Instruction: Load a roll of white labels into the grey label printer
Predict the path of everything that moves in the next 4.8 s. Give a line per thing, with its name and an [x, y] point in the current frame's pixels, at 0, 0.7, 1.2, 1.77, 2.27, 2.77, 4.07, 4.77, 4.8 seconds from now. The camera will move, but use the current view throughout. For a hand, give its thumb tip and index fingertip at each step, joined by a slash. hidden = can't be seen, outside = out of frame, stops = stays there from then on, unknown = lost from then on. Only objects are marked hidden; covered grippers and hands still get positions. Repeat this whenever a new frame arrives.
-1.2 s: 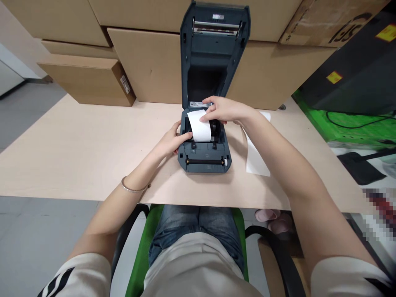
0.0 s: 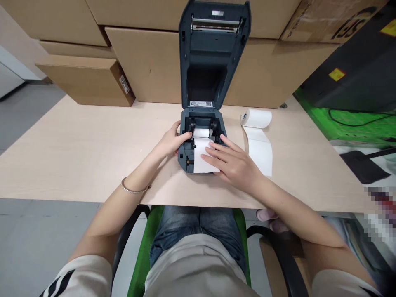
grey label printer with hinged lid: [203, 111] [203, 111] [203, 111] [203, 111] [203, 111] [201, 104] [206, 137] stops
left hand: [190, 134]/[185, 121] [191, 134]/[186, 122] [194, 130]/[187, 125] [195, 143]/[183, 118] [200, 166]/[184, 121] [195, 176]/[181, 122] [183, 170]/[199, 153] [195, 171]/[205, 148] [196, 172]/[206, 149]
right hand: [213, 163]/[200, 160] [212, 168]/[203, 163] [204, 180]/[202, 170] [210, 185]/[202, 184] [238, 64]/[242, 35] outside/[223, 35] [236, 163]/[224, 150] [235, 168]/[234, 139] [235, 167]/[234, 139]

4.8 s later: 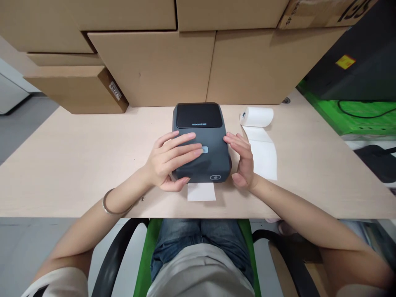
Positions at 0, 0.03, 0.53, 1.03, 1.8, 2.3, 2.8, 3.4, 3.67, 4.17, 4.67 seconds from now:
grey label printer with hinged lid: [200, 142] [201, 142] [201, 142] [204, 139] [197, 120] [196, 117] stops
small narrow white paper roll: hidden hidden hidden hidden [196, 139] [196, 139] [196, 139] [200, 140] [198, 135] [231, 123] [230, 123]
left hand: [189, 182]/[199, 156] [190, 182]/[201, 156] [191, 178]/[204, 145] [185, 184]/[185, 151] [165, 148]/[154, 111] [179, 136]/[181, 121] [185, 139]/[177, 126] [182, 143]/[185, 131] [181, 143]/[185, 130] [180, 142]/[183, 129] [180, 141]/[182, 129]
right hand: [232, 176]/[229, 146] [233, 176]/[229, 145] [234, 167]/[232, 134] [230, 179]/[236, 133] [233, 93]/[231, 77] unknown

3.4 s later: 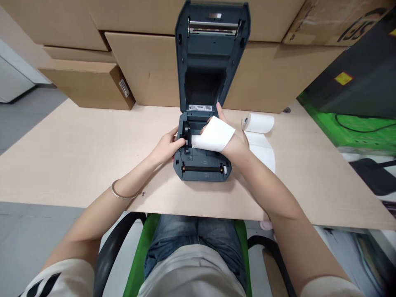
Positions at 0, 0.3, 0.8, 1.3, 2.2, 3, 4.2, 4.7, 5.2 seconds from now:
small narrow white paper roll: [204, 140] [203, 135] [234, 126] [233, 126] stops
large wide white label roll: [259, 124] [259, 124] [259, 124] [259, 124] [282, 109] [201, 131] [202, 135] stops
left hand: [186, 141]/[190, 130] [185, 141]/[190, 130] [184, 140]/[188, 129] [185, 140]/[186, 128] [185, 141]/[189, 128] [182, 140]/[189, 129] [185, 136]/[184, 127] [182, 135]/[183, 129] [179, 139]/[179, 131]
right hand: [203, 128]/[192, 125] [200, 125]/[192, 109] [246, 124]/[237, 118] unknown

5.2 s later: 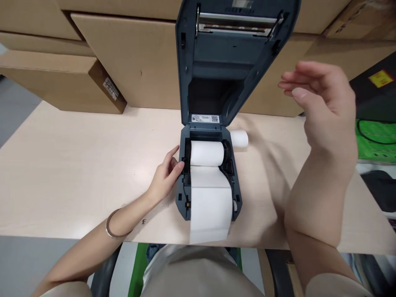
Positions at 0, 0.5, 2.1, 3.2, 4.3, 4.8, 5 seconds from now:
grey label printer with hinged lid: [206, 127] [206, 127] hidden [212, 170] [212, 172] stops
large wide white label roll: [207, 153] [206, 154] [209, 161] [212, 254] stops
left hand: [181, 161]/[180, 146] [213, 254]/[228, 252] [199, 247]/[195, 246] unknown
right hand: [288, 97]/[295, 66] [308, 110]/[321, 73] unknown

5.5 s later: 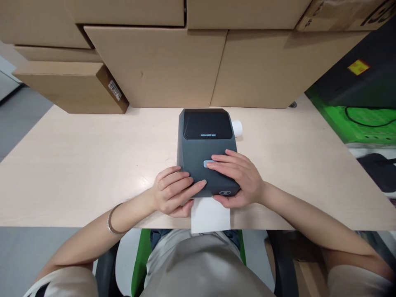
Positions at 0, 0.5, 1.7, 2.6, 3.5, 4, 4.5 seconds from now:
grey label printer with hinged lid: [207, 152] [208, 153] [208, 154] [204, 119] stops
large wide white label roll: [210, 214] [210, 214] [210, 214] [210, 214] [201, 142] [218, 132] [267, 123]
left hand: [190, 202]/[203, 187] [197, 205]/[198, 176] [200, 202]/[190, 161] [197, 218]/[210, 191] [184, 151]/[187, 137] stops
right hand: [213, 193]/[210, 167] [213, 200]/[211, 168] [215, 194]/[214, 172] outside/[227, 16] [202, 152]/[200, 135] [218, 151]/[216, 119] [262, 133]/[266, 115]

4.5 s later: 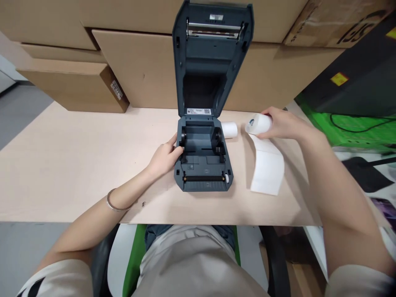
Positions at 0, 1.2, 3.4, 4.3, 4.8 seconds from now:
small narrow white paper roll: [230, 130] [230, 128] hidden [198, 148] [191, 148]
large wide white label roll: [260, 125] [244, 121] stops
right hand: [255, 135]/[259, 118] [234, 124]/[226, 116] [230, 132]/[229, 118] [200, 142]/[198, 143] [207, 186]/[199, 163]

